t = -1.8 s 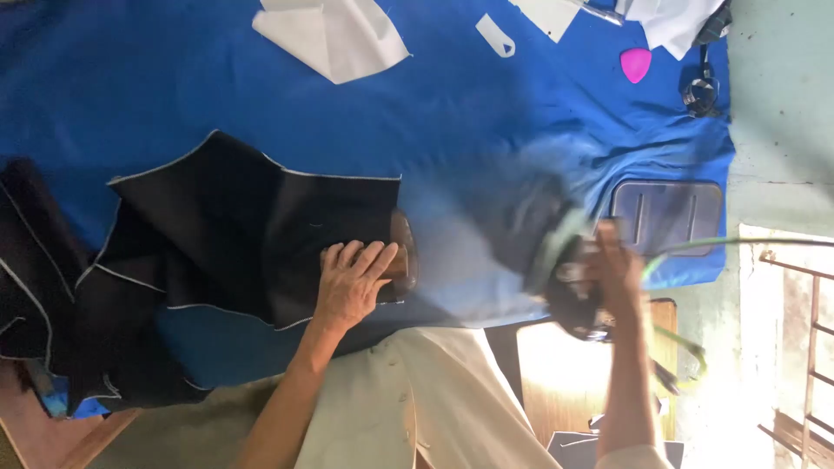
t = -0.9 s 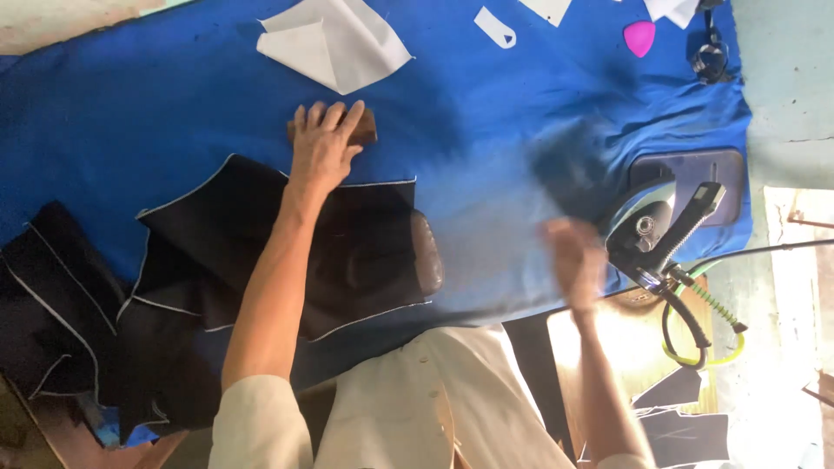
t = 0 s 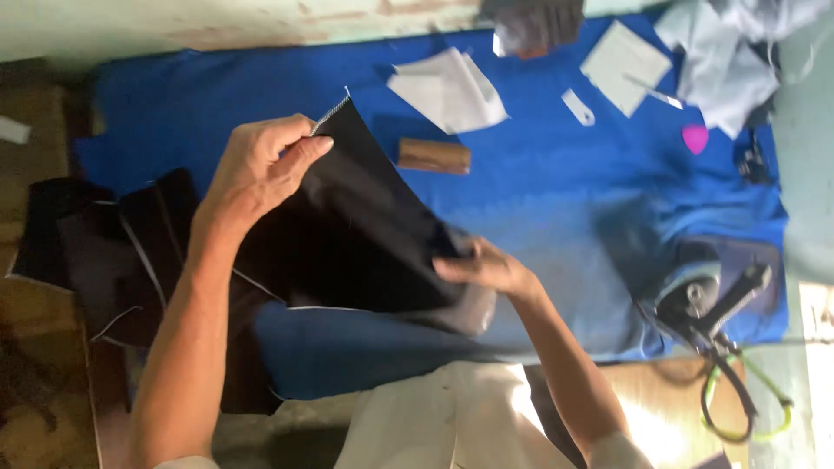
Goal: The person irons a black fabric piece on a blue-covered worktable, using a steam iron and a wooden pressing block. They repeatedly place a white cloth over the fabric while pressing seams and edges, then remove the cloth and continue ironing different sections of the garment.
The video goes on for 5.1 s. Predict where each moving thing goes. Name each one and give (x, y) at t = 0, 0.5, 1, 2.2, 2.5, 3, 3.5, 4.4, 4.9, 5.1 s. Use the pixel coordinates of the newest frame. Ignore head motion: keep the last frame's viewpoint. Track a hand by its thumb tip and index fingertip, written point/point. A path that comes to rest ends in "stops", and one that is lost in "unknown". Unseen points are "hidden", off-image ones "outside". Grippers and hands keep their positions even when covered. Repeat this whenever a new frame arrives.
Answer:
steam iron: (704, 300) (704, 300) (704, 300) (474, 318) (466, 305) (461, 302) (449, 280) (456, 261) (521, 278) (578, 303)
wooden pressing block: (434, 156) (434, 156) (434, 156) (434, 156) (434, 156) (436, 149) (432, 140) (389, 319) (415, 297) (425, 298)
black fabric piece with white edging: (345, 228) (362, 247) (357, 241) stops
left hand: (329, 144)/(314, 163) (483, 195)/(479, 190) (440, 299)/(451, 289) (417, 251)/(423, 235) (420, 204)/(425, 188) (457, 170)/(461, 134) (444, 161)/(456, 126) (416, 330)/(410, 299) (442, 308)/(438, 279) (448, 312)/(453, 281)
right hand: (429, 268)/(428, 264) (468, 338)/(476, 356) (704, 297)/(736, 300) (435, 332)/(467, 335) (425, 314)/(455, 322) (420, 320)/(456, 326) (407, 301)/(446, 307) (421, 248)/(452, 260) (512, 253)/(527, 274) (563, 271)/(572, 297)

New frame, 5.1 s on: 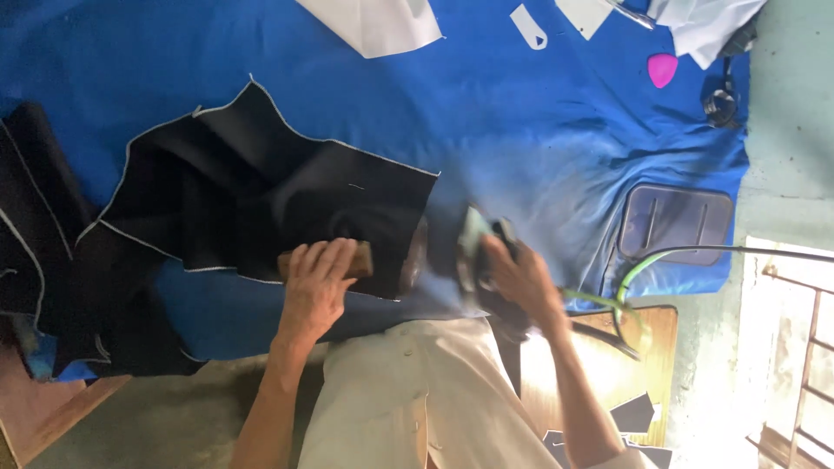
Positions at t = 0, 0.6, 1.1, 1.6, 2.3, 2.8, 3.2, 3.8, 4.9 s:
steam iron: (493, 267) (634, 278) (628, 275) (628, 275) (628, 275) (628, 275) (628, 275) (630, 278) (363, 232)
wooden pressing block: (326, 263) (374, 232) (360, 89) stops
black fabric piece with white edging: (261, 195) (261, 195) (261, 195) (239, 204) (263, 204) (263, 199) (230, 201) stops
white pressing cloth: (374, 23) (374, 23) (374, 23) (374, 23) (374, 23) (374, 23) (361, 7) (319, 38) (376, 225)
brown padded tailor's ham: (388, 251) (388, 251) (388, 251) (365, 249) (378, 264) (378, 264) (378, 264) (378, 264) hidden
left hand: (355, 276)/(356, 244) (388, 246)/(410, 218) (399, 188)/(409, 150) (292, 192)/(308, 190) (302, 334)/(310, 319) (269, 196)/(263, 179) (316, 32)/(329, 28) (307, 87)/(307, 85) (305, 248)/(276, 231)
right hand: (481, 231)/(493, 258) (677, 240)/(648, 266) (605, 272)/(604, 258) (354, 277)/(375, 220) (435, 219)/(405, 209) (341, 270)/(328, 232) (423, 238)/(423, 214) (662, 259)/(657, 287) (330, 258)/(366, 231)

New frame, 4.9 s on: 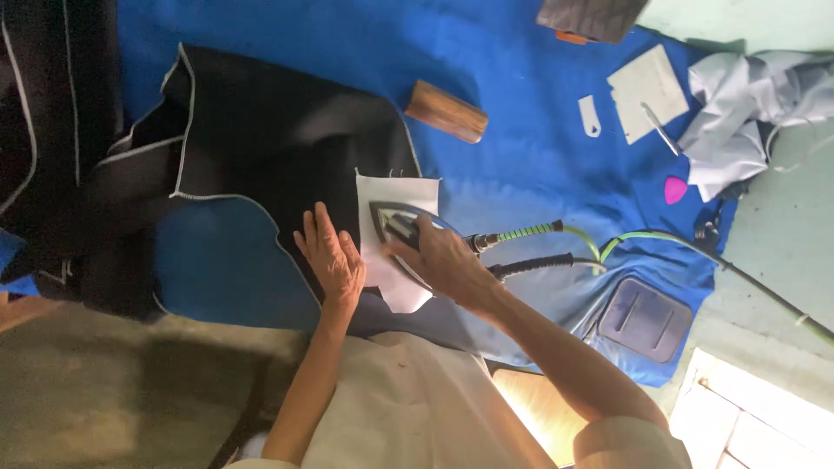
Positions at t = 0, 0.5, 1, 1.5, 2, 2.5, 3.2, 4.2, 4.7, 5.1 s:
steam iron: (417, 241) (402, 232) (408, 262) (375, 218) (381, 216) (418, 269) (385, 256) (540, 377) (631, 345) (634, 342)
wooden pressing block: (447, 112) (447, 112) (447, 112) (447, 112) (447, 112) (447, 116) (381, 168) (385, 253) (357, 191) (433, 125)
left hand: (342, 237)/(321, 210) (337, 240)/(321, 214) (330, 241)/(312, 217) (248, 211)/(226, 183) (410, 114)/(431, 71) (464, 149)/(489, 104) (396, 213)/(429, 186) (384, 286)/(418, 279) (374, 235)/(400, 216) (445, 162)/(468, 143)
right hand: (385, 256)/(418, 241) (361, 227)/(399, 230) (371, 261)/(407, 257) (327, 200)/(361, 206) (336, 199)/(365, 207) (390, 275)/(414, 276) (335, 250)/(366, 250) (553, 357)/(542, 349) (694, 320)/(665, 339) (656, 343)/(655, 338)

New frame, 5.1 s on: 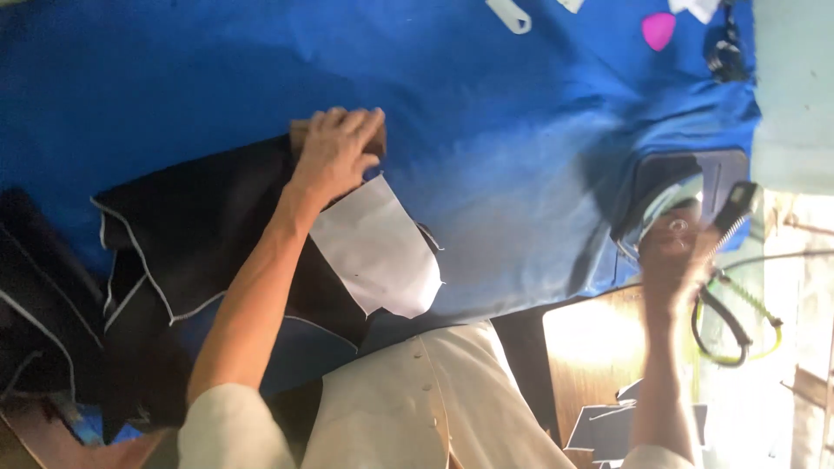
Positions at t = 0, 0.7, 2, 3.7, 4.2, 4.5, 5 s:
black fabric piece with white edging: (248, 241) (248, 241) outside hidden hidden hidden hidden
long black fabric panel with white edging: (46, 306) (46, 306) (46, 306) (379, 380) (311, 379) (176, 320) (189, 191)
white pressing cloth: (378, 248) (314, 121) (254, 5) stops
left hand: (373, 164)/(381, 134) (278, 84)/(255, 73) outside outside/(338, 465) (182, 370)/(184, 360) outside (208, 256)/(190, 245)
right hand: (699, 225)/(696, 219) (543, 322)/(545, 315) outside outside/(267, 468) (423, 406)/(437, 388) (373, 358)/(387, 343) (395, 219)/(415, 215)

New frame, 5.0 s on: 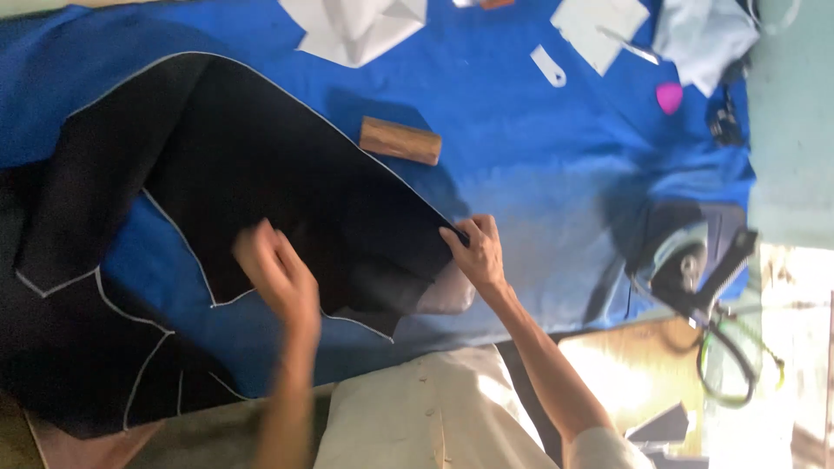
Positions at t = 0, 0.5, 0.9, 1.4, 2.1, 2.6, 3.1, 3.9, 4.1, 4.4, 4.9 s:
steam iron: (691, 271) (691, 271) (691, 271) (691, 271) (651, 266) (435, 260) (411, 259) (416, 263) (416, 262) (410, 261) (439, 289)
long black fabric panel with white edging: (261, 182) (279, 218) (298, 224) (304, 219) (281, 221) stops
left hand: (280, 237)/(266, 225) (350, 321)/(355, 330) (369, 304)/(367, 317) (398, 308)/(378, 304) (394, 295)/(369, 287) (392, 286)/(366, 275) (387, 290)/(356, 284) (366, 279)/(335, 274) (380, 288)/(351, 280) (378, 291)/(349, 282) (340, 331)/(313, 319)
right hand: (441, 231)/(457, 231) (455, 242)/(467, 244) (461, 240)/(472, 238) (703, 225)/(732, 221) (655, 246)/(654, 252) (420, 286)/(437, 257) (377, 265)/(401, 242) (377, 265)/(400, 243) (382, 272)/(407, 249) (373, 270)/(400, 252) (404, 307)/(429, 280)

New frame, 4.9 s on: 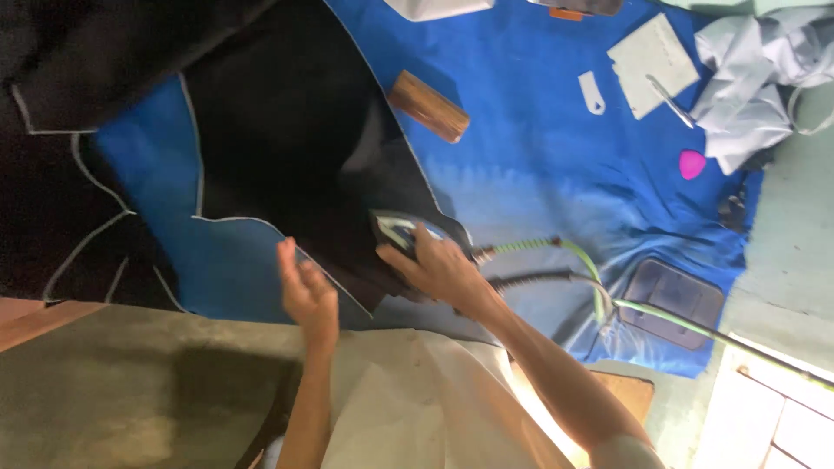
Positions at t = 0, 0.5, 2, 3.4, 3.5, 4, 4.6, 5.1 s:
steam iron: (420, 250) (380, 204) (424, 217) (440, 282) (425, 257) (428, 270) (512, 338) (582, 296)
wooden pressing block: (429, 107) (429, 107) (417, 61) (253, 194) (253, 196) (359, 185) (399, 243) (450, 166)
left hand: (305, 265)/(283, 244) (240, 187)/(228, 159) (430, 87)/(458, 42) (271, 212)/(254, 166) (272, 211)/(253, 164) (385, 218)/(403, 177) (408, 271)/(442, 253) (460, 202)/(487, 171)
right hand: (380, 255)/(412, 243) (343, 206)/(378, 209) (366, 208)/(400, 224) (410, 290)/(439, 287) (391, 266)/(421, 267) (385, 281)/(408, 281) (488, 326)/(502, 328) (591, 273)/(594, 297)

